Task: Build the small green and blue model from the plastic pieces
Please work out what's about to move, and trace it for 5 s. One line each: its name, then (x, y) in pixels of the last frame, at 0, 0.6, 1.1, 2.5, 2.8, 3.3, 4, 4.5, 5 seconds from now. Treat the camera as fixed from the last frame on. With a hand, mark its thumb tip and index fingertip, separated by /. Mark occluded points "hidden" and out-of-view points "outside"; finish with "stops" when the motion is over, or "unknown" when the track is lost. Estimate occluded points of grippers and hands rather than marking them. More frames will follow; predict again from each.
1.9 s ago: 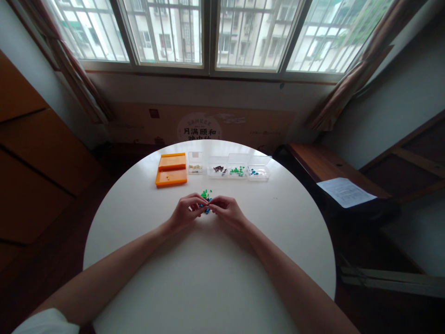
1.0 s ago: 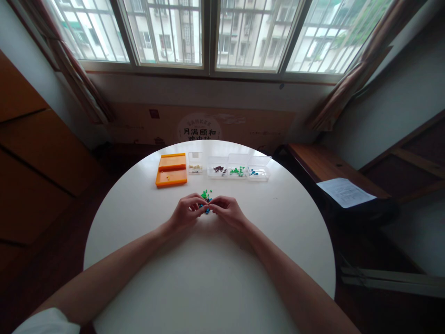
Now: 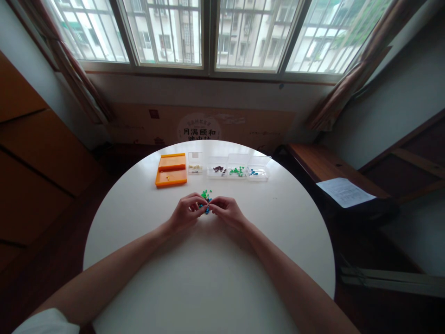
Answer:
small dark brown plastic piece: hidden hidden hidden hidden hidden (208, 205) (208, 205) (208, 205) (231, 187)
right hand: (210, 207)/(208, 206) (209, 206)/(208, 206) (209, 207)/(207, 207) (210, 206)/(208, 206) (210, 206)/(208, 206) (210, 205)/(208, 206) (210, 205)/(208, 205) (210, 206)/(208, 206) (232, 186)/(231, 188)

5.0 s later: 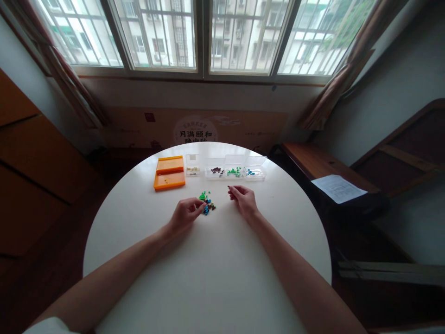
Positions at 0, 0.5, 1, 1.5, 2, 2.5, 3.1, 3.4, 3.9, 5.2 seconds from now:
small dark brown plastic piece: (229, 187) (221, 170) hidden hidden hidden hidden hidden hidden hidden hidden
right hand: (230, 187)/(229, 188) (222, 170)/(222, 173) (218, 187)/(215, 186) (213, 205)/(208, 203) (210, 208)/(205, 206) (210, 208)/(205, 206) (214, 203)/(209, 204) (211, 208)/(205, 209) (212, 201)/(208, 201) (209, 205)/(208, 206)

